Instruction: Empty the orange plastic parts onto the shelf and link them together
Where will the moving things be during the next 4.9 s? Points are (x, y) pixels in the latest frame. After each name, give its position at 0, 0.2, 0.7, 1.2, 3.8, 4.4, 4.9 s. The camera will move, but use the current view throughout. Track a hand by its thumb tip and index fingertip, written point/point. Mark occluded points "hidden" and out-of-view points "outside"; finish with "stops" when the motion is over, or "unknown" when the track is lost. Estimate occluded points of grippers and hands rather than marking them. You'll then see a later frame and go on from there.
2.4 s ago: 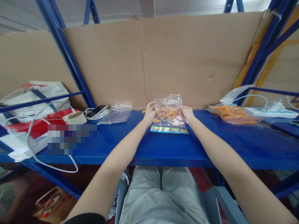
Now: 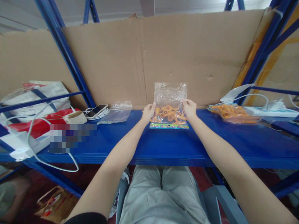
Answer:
clear plastic bag with colorful header: (170, 106) (173, 103) (179, 97) (176, 91) (116, 113) stops
left hand: (156, 102)/(156, 109) (160, 105)/(159, 113) (153, 100)/(158, 108) (166, 111)/(164, 114) (156, 119)/(154, 113) (158, 115)/(157, 111) (157, 116)/(158, 111)
right hand: (181, 97)/(180, 102) (186, 96)/(184, 100) (190, 101)/(190, 100) (190, 99)/(186, 100) (168, 114)/(166, 107) (218, 111)/(215, 109) (228, 116)/(219, 111)

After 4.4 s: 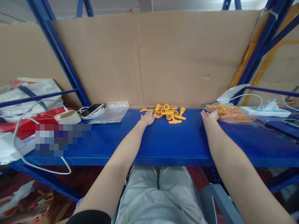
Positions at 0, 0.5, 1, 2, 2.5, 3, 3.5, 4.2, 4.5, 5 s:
clear plastic bag with colorful header: (228, 111) (227, 112) (221, 108) (166, 105) (167, 103) (165, 105) (167, 107) (166, 107) (166, 106) (167, 104)
right hand: (215, 111)/(211, 109) (224, 116)/(216, 110) (210, 103)/(203, 104) (171, 97)/(165, 104) (176, 97)/(170, 103) (168, 108)/(169, 98) (169, 103)/(168, 106) (172, 99)/(174, 102) (173, 100)/(176, 100) (174, 98)/(177, 98)

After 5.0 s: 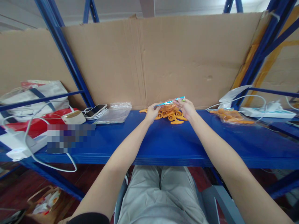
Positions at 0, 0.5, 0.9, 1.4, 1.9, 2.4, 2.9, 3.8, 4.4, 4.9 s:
right hand: (176, 98)/(179, 99) (177, 99)/(180, 99) (173, 102)/(176, 102) (173, 99)/(176, 100) (173, 101)/(176, 103) (173, 99)/(175, 100) (172, 101)/(173, 103) (171, 102)/(172, 105) (172, 98)/(172, 101) (172, 99)/(175, 102)

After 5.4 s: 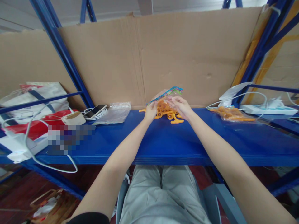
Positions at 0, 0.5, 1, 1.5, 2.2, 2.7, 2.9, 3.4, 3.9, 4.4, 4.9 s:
clear plastic bag with colorful header: (166, 97) (170, 93) (167, 92) (166, 98) (169, 102) (167, 110) (167, 110) (169, 110) (167, 109) (173, 90) (174, 90)
left hand: (158, 100)/(161, 101) (163, 99)/(162, 92) (152, 94)/(155, 91) (156, 98)/(155, 101) (158, 97)/(157, 107) (155, 98)/(155, 104) (154, 97)/(154, 103) (161, 99)/(155, 106) (150, 97)/(154, 103) (163, 103)/(162, 110) (162, 103)/(160, 106)
right hand: (168, 97)/(170, 100) (177, 90)/(172, 90) (179, 91)/(175, 91) (181, 91)/(180, 93) (178, 95)/(182, 98) (176, 99)/(179, 101) (177, 99)/(179, 101) (179, 97)/(181, 100) (179, 97)/(182, 100) (186, 95)/(188, 98) (187, 99)/(190, 100)

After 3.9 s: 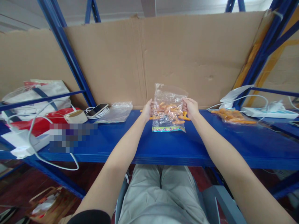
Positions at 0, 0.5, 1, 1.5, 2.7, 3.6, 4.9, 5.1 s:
clear plastic bag with colorful header: (169, 110) (175, 91) (176, 91) (174, 91) (174, 107) (166, 112) (170, 100) (171, 98)
left hand: (152, 98)/(155, 103) (165, 103)/(164, 110) (163, 104)/(162, 106) (165, 111)/(162, 113) (149, 99)/(152, 102) (153, 99)/(153, 105) (179, 123)/(178, 104) (169, 117)/(180, 106)
right hand: (180, 98)/(184, 101) (187, 96)/(190, 100) (188, 100)/(191, 102) (187, 98)/(190, 103) (191, 91)/(184, 102) (175, 100)/(178, 106) (181, 97)/(182, 101) (182, 97)/(183, 102)

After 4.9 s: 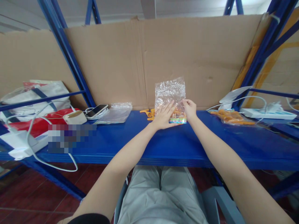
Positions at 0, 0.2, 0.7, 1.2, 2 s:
clear plastic bag with colorful header: (170, 101) (170, 99) (166, 90) (118, 103) (118, 112)
left hand: (178, 124)/(178, 105) (169, 118)/(179, 107) (157, 108)/(168, 103) (115, 115)/(123, 110) (113, 115)/(115, 115)
right hand: (181, 98)/(181, 102) (181, 98)/(182, 103) (180, 98)/(181, 100) (174, 105)/(173, 105) (167, 122)/(165, 115)

